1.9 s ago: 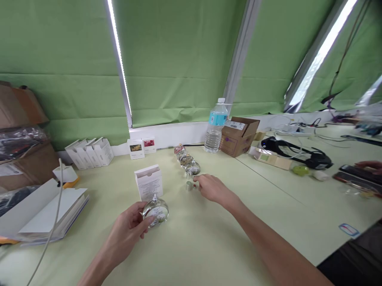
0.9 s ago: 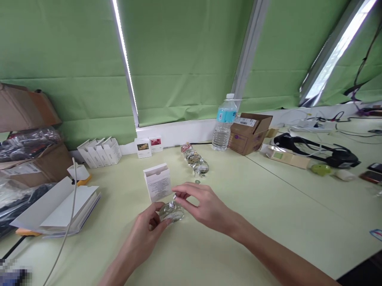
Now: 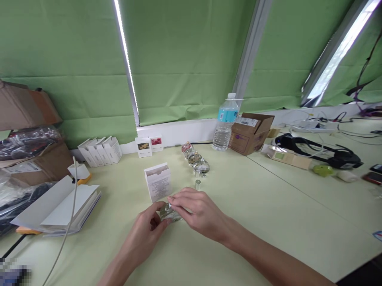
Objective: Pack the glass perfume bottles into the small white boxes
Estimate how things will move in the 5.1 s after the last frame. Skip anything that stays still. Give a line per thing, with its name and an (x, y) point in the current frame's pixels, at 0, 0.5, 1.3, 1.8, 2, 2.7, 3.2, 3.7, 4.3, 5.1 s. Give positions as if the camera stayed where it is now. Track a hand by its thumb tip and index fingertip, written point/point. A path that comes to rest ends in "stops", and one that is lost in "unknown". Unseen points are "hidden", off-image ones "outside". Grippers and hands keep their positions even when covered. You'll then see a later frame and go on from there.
round glass perfume bottle: (168, 214) (166, 213) (168, 214) (169, 214) (169, 213) (172, 211) (172, 214) (170, 213) (170, 211) (173, 207)
silver perfume cap: (198, 184) (198, 184) (198, 184) (198, 184) (198, 184) (198, 183) (182, 186) (170, 201) (170, 199) (178, 191)
left hand: (170, 218)/(169, 210) (170, 218)/(169, 209) (171, 219)/(169, 207) (171, 218)/(170, 210) (171, 218)/(170, 208) (170, 218)/(169, 209) (170, 218)/(170, 210) (170, 218)/(170, 210) (168, 218)/(170, 211) (155, 186)/(158, 177)
right hand: (174, 206)/(167, 207) (173, 203)/(172, 213) (173, 206)/(167, 204) (172, 207)/(168, 202) (172, 207)/(168, 197) (199, 181)/(196, 178) (184, 184)/(185, 181) (173, 206)/(169, 205) (174, 212)/(171, 188) (177, 208)/(182, 204)

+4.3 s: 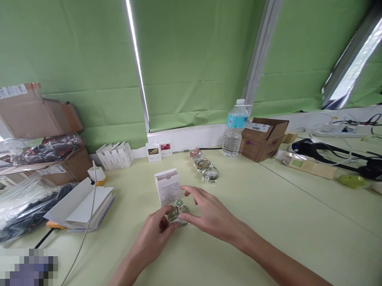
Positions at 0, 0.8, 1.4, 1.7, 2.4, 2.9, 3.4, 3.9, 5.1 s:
round glass perfume bottle: (178, 216) (182, 212) (184, 198) (182, 200) (181, 202) (180, 198) hidden hidden hidden
silver perfume cap: (178, 204) (187, 197) (202, 205) (191, 199) (185, 198) (181, 197) (180, 193) (180, 194) hidden
small white box with light green picture: (168, 187) (169, 188) (177, 191) (181, 195) (183, 197) (181, 195) (180, 198) stops
left hand: (177, 223)/(179, 216) (165, 190)/(167, 182) (171, 205)/(175, 194) (173, 208)/(177, 195) (173, 209)/(180, 196) (172, 205)/(173, 190) (172, 202)/(174, 195) (173, 199)/(175, 194) (174, 202)/(179, 191)
right hand: (183, 216)/(180, 193) (185, 213)/(190, 210) (198, 203)/(190, 190) (191, 208)/(184, 195) (189, 206)/(183, 200) (195, 202)/(185, 192) (199, 200)/(191, 186) (195, 202)/(186, 189) (193, 198)/(184, 190)

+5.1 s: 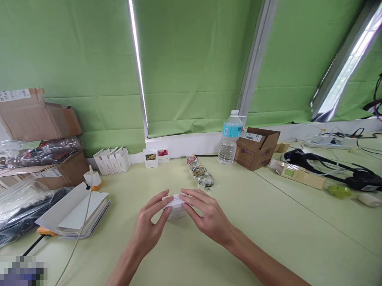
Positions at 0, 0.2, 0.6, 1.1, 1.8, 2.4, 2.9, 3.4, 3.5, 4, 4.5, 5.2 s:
small white box with light green picture: (176, 207) (175, 206) (174, 203) (173, 208) (166, 209) (164, 207) (165, 204) (169, 163) (167, 158) (163, 158) stops
left hand: (169, 209)/(174, 198) (168, 209)/(174, 198) (168, 207)/(172, 194) (167, 205)/(167, 191) (168, 209)/(167, 198) (160, 207)/(164, 195) (159, 204)/(160, 198) (153, 197)/(155, 199) (153, 197)/(156, 199) (152, 197)/(155, 200) (144, 191)/(149, 198) (118, 189)/(134, 192)
right hand: (187, 205)/(179, 197) (187, 205)/(178, 197) (186, 208)/(178, 191) (177, 228)/(185, 186) (176, 218)/(172, 208) (174, 216)/(171, 205) (169, 216)/(171, 202) (170, 167)/(173, 164) (168, 164)/(171, 161) (167, 166)/(170, 162) (165, 167)/(165, 165) (118, 175)/(119, 166)

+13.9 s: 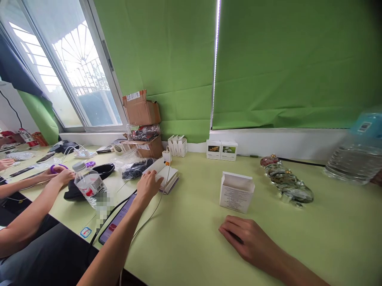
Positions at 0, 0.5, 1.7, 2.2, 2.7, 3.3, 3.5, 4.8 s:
small white box with dark green picture: (236, 193) (236, 193) (236, 193) (236, 193) (236, 193) (236, 193) (236, 193) (243, 199)
white cardboard box insert: (167, 175) (163, 177) (174, 163) (229, 181) (255, 196) (271, 184) (266, 169) (247, 168)
left hand: (161, 178)/(158, 175) (165, 183)/(158, 182) (173, 170)/(165, 161) (227, 188)/(223, 182) (228, 201)/(225, 190) (232, 223)/(233, 228) (234, 223)/(225, 229) (237, 192)/(228, 183)
right hand: (224, 232)/(222, 236) (224, 232)/(222, 236) (227, 228)/(223, 229) (250, 207)/(244, 194) (263, 195)/(259, 195) (284, 183)/(278, 181) (278, 165)/(274, 168) (255, 168)/(249, 167)

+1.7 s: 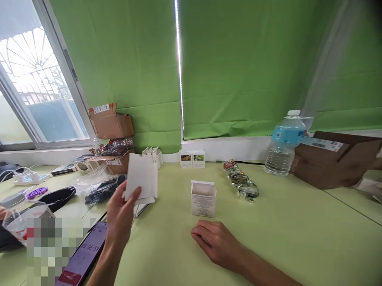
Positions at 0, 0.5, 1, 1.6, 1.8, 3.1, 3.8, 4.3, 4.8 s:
white cardboard box insert: (141, 179) (193, 189) (214, 200) (224, 187) (219, 174) (207, 175) (210, 181) (208, 185) (201, 190)
left hand: (140, 187)/(133, 177) (191, 197)/(189, 191) (194, 209)/(192, 198) (198, 231)/(197, 237) (199, 230)/(191, 239) (202, 199)/(195, 190) (202, 201)/(195, 192) (202, 202)/(195, 194) (201, 202)/(193, 190)
right hand: (196, 236)/(194, 239) (211, 211)/(207, 199) (219, 198)/(218, 198) (232, 185)/(229, 184) (225, 170)/(224, 173) (212, 174)/(209, 173) (215, 176)/(210, 167) (215, 178)/(212, 181) (215, 199)/(212, 205)

